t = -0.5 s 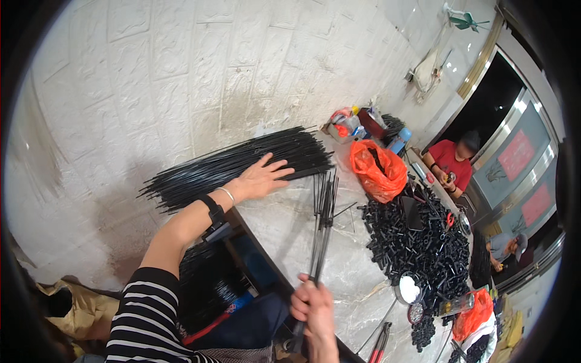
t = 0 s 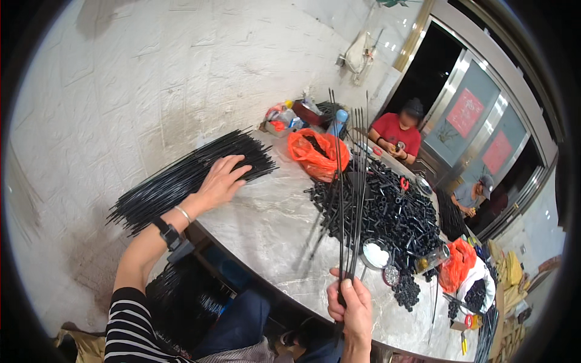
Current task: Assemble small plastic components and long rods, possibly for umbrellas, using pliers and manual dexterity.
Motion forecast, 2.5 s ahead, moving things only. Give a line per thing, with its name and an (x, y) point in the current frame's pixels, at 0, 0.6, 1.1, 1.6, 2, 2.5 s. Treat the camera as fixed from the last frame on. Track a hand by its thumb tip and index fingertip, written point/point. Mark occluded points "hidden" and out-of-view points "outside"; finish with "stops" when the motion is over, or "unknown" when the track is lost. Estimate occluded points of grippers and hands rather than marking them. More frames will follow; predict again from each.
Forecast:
bunch of thin black umbrella ribs: (350, 227) (352, 263) (380, 302) (375, 301) (378, 310) (378, 313)
left hand: (241, 187)/(248, 173) (360, 282)/(361, 286) (368, 325)/(361, 319) (373, 317)/(385, 282) (379, 317)/(391, 302) (370, 334)/(376, 328)
right hand: (346, 279)/(333, 272) (336, 327)/(324, 321) (363, 342)/(353, 341) (359, 354)/(349, 352) (360, 359)/(352, 350) outside/(350, 362)

